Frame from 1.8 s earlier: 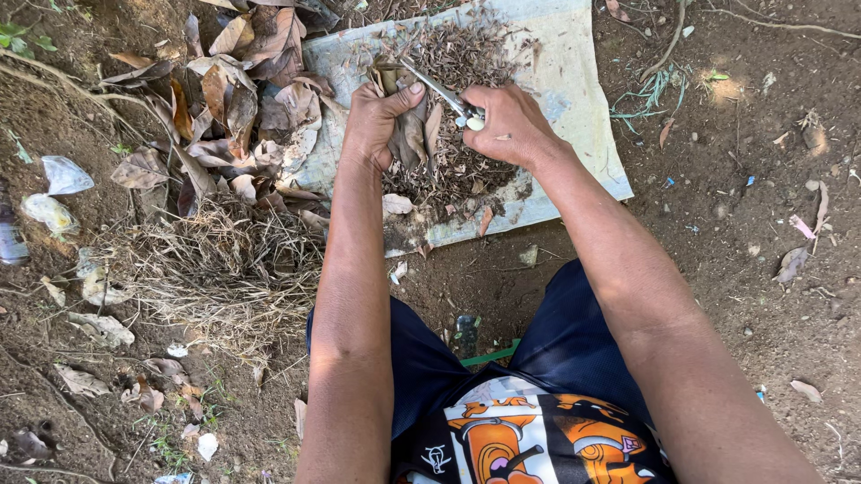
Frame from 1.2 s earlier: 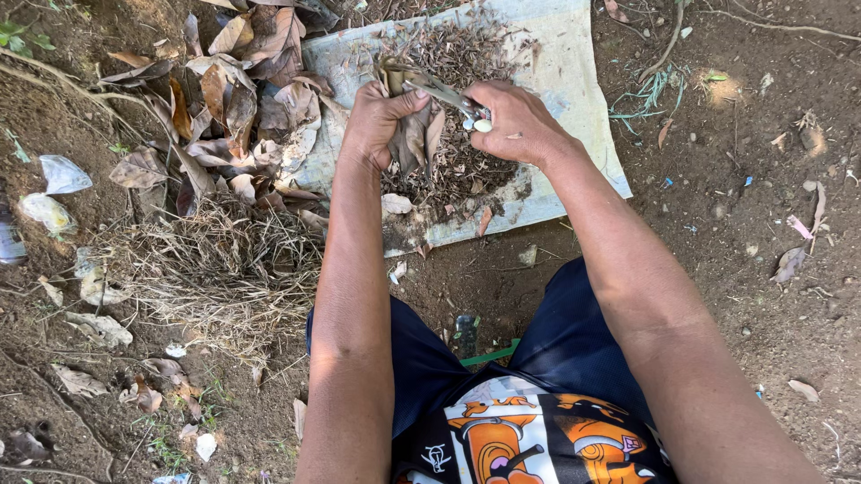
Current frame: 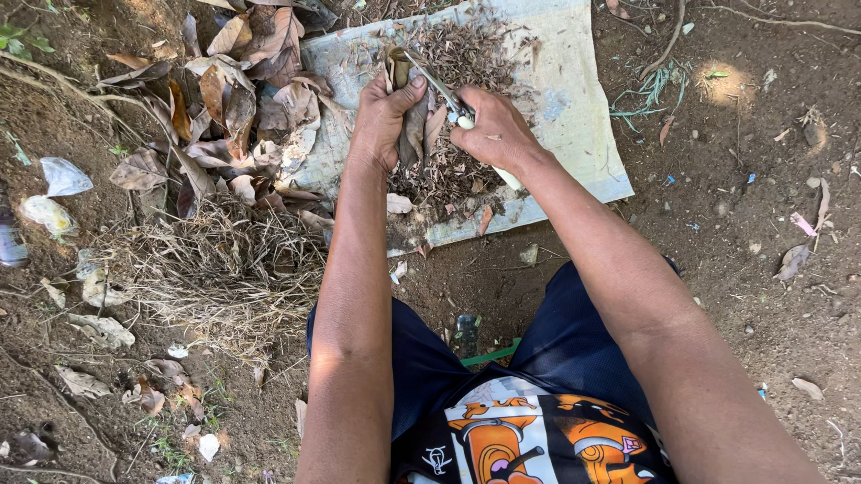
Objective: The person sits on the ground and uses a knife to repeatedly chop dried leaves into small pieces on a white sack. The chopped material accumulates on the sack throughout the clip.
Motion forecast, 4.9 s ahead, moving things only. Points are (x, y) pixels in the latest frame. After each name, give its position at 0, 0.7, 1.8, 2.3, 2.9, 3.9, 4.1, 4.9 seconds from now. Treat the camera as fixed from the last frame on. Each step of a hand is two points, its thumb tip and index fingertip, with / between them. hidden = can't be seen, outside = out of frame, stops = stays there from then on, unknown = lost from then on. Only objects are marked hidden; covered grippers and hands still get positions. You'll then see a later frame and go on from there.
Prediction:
white-handled garden shears: (456, 108) (458, 103) (461, 109) (477, 104) (466, 108) (469, 113) stops
bundle of dried leaves: (412, 114) (408, 113) (411, 117) (414, 120) (415, 128) (414, 134) stops
left hand: (423, 81)/(419, 75) (417, 79)/(414, 74) (423, 82)/(418, 75) (425, 91)/(422, 82) (433, 100)/(431, 88) (436, 111)/(435, 98) (435, 108)/(434, 95) (430, 105)/(428, 93)
right hand: (459, 135)/(456, 105) (461, 133)/(461, 122) (468, 136)/(463, 124) (481, 139)/(473, 110) (474, 137)/(462, 119) (479, 141)/(465, 117) (476, 139)/(464, 117) (476, 146)/(466, 115)

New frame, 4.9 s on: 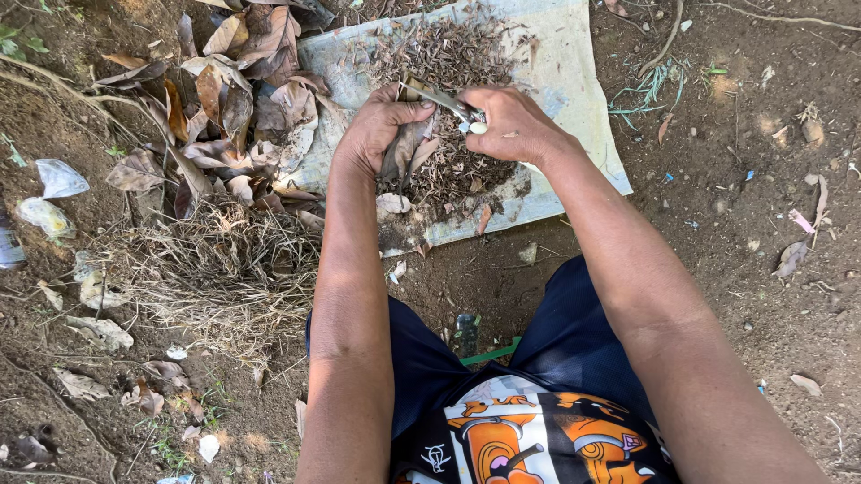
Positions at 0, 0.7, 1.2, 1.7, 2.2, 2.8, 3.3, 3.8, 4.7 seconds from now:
white-handled garden shears: (465, 114) (462, 113) (459, 113) (458, 115) (455, 112) (457, 109) (459, 108) (452, 101) (463, 112)
left hand: (429, 105)/(426, 92) (427, 108)/(428, 95) (429, 109)/(424, 95) (435, 115)/(436, 105) (434, 122)/(435, 109) (426, 109)/(426, 92) (438, 92)/(441, 84) (428, 80)/(428, 74) (441, 119)/(437, 101)
right hand: (475, 145)/(464, 114) (471, 141)/(458, 106) (469, 139)/(457, 113) (469, 139)/(458, 118) (466, 137)/(455, 109) (464, 135)/(455, 106) (464, 142)/(458, 83) (471, 142)/(457, 85) (489, 142)/(468, 95)

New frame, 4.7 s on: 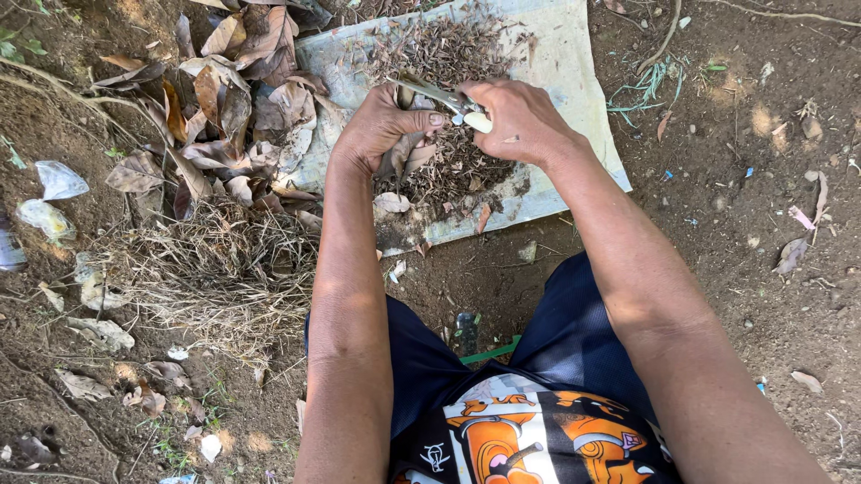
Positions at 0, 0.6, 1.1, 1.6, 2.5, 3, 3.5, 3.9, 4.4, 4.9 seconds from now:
white-handled garden shears: (461, 110) (455, 112) (454, 113) (451, 115) (465, 110) (460, 117) (455, 120) (447, 121) (459, 85) (450, 91)
bundle of dried leaves: (408, 141) (399, 142) (402, 149) (398, 150) (401, 146) (400, 154) (399, 157) (399, 157) (422, 122) (429, 117)
left hand: (439, 118)/(435, 100) (429, 120)/(424, 105) (439, 134)/(432, 116) (434, 136)/(425, 116) (438, 125)/(425, 112) (439, 144)/(442, 111) (441, 150)/(442, 120) (436, 148)/(433, 124) (425, 75)/(426, 86) (399, 71)/(429, 84)
right hand: (488, 141)/(467, 94) (476, 132)/(460, 97) (476, 137)/(460, 90) (477, 136)/(458, 96) (491, 146)/(468, 93) (492, 147)/(466, 98) (483, 148)/(459, 100) (472, 139)/(449, 98) (440, 120)/(441, 63) (433, 119)/(451, 61)

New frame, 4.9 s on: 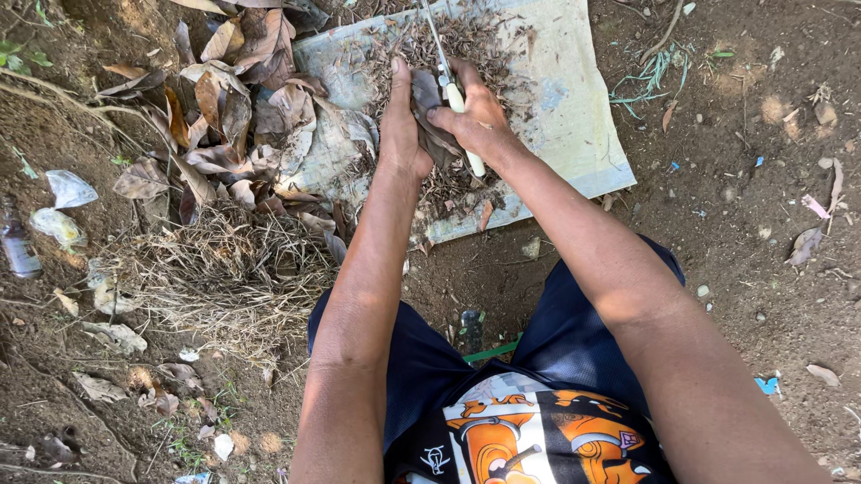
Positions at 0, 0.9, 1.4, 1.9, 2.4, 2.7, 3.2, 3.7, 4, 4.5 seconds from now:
white-handled garden shears: (449, 87) (473, 90) (468, 103) (456, 102) (455, 102) (450, 104) (453, 97) (452, 102) (452, 97) (462, 99)
bundle of dried leaves: (429, 114) (412, 102) (403, 110) (400, 109) (401, 103) (405, 102) (401, 102) (403, 108) (401, 107) (407, 120)
left hand: (397, 70)/(428, 82) (414, 64)/(410, 62) (415, 73)/(408, 63) (414, 74)/(397, 62) (401, 68)/(398, 64) (407, 70)/(402, 66) (400, 70)/(395, 59) (411, 75)/(408, 66) (403, 70)/(401, 63) (419, 89)/(417, 69)
right hand: (433, 116)/(450, 57) (469, 139)/(470, 72) (472, 143)/(460, 78) (471, 135)/(459, 86) (463, 137)/(457, 79) (455, 139)/(448, 92) (446, 130)/(449, 74) (460, 138)/(453, 92) (457, 135)/(450, 88) (472, 138)/(456, 88)

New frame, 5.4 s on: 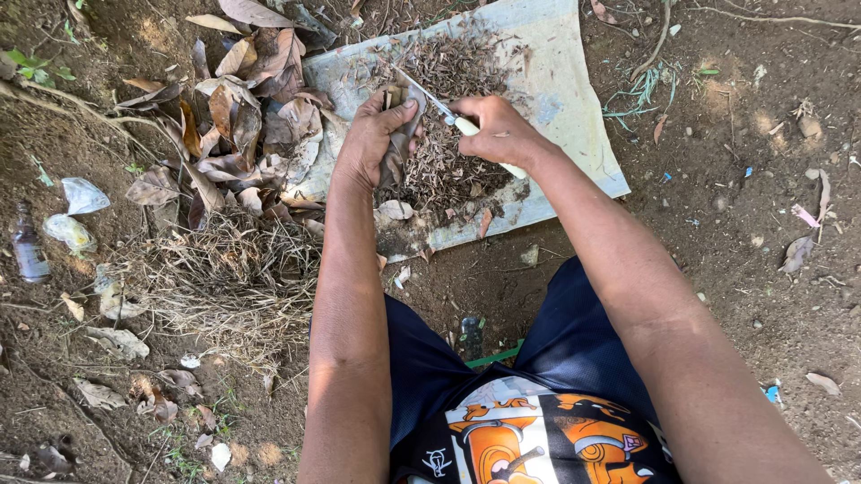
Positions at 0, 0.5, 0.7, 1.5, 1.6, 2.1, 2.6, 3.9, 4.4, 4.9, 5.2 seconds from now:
white-handled garden shears: (456, 120) (465, 116) (455, 122) (462, 117) (461, 118) (464, 113) (451, 122) (426, 131) (426, 135) (425, 125) (431, 122)
bundle of dried leaves: (402, 133) (397, 128) (398, 130) (405, 137) (406, 139) (397, 132) (395, 134) (398, 116) (393, 112) (397, 108) (397, 104)
left hand: (413, 103)/(411, 93) (402, 94)/(400, 87) (405, 92)/(404, 91) (418, 107)/(419, 102) (419, 109)/(418, 103) (406, 98)/(405, 93) (404, 104)/(403, 97) (370, 81)/(387, 77) (362, 82)/(385, 79) (389, 87)/(391, 82) (385, 81)/(384, 76)
right hand: (466, 149)/(451, 114) (468, 157)/(456, 106) (466, 157)/(451, 114) (470, 152)/(449, 103) (472, 152)/(450, 104) (470, 153)/(461, 102) (464, 150)/(447, 114) (430, 164)/(406, 90) (439, 167)/(406, 99) (434, 164)/(412, 93) (432, 162)/(413, 85)

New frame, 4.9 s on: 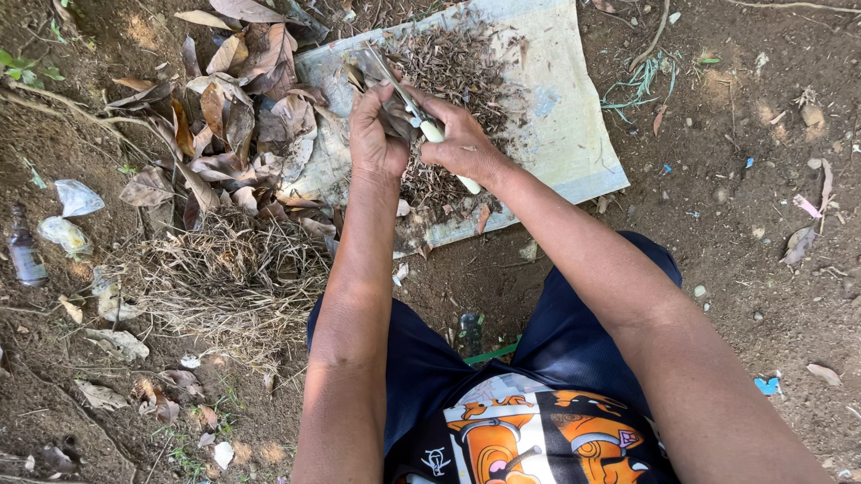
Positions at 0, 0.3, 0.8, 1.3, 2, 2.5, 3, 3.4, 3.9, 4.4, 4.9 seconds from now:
white-handled garden shears: (421, 120) (427, 117) (421, 130) (422, 135) (448, 107) (443, 106) (453, 107) (446, 111) (469, 99) (459, 113) (472, 107)
bundle of dried leaves: (391, 104) (392, 99) (384, 101) (382, 99) (393, 106) (394, 109) (399, 114) (395, 119) (396, 118) (401, 131) (400, 131)
left hand: (384, 82)/(385, 76) (379, 76)/(378, 71) (357, 68)/(385, 65) (375, 71)/(380, 67) (390, 72)/(393, 74) (393, 74)/(394, 76) (403, 81)/(409, 82) (399, 79)/(402, 84) (400, 84)/(407, 83) (413, 93)/(417, 97) (411, 98)/(414, 96)
right hand: (431, 159)/(406, 88) (428, 158)/(408, 80) (434, 160)/(396, 92) (440, 164)/(389, 100) (454, 144)/(432, 82) (451, 134)/(441, 92) (466, 146)/(447, 98) (457, 142)/(443, 103) (476, 141)/(455, 87) (472, 144)/(449, 100) (479, 148)/(456, 92)

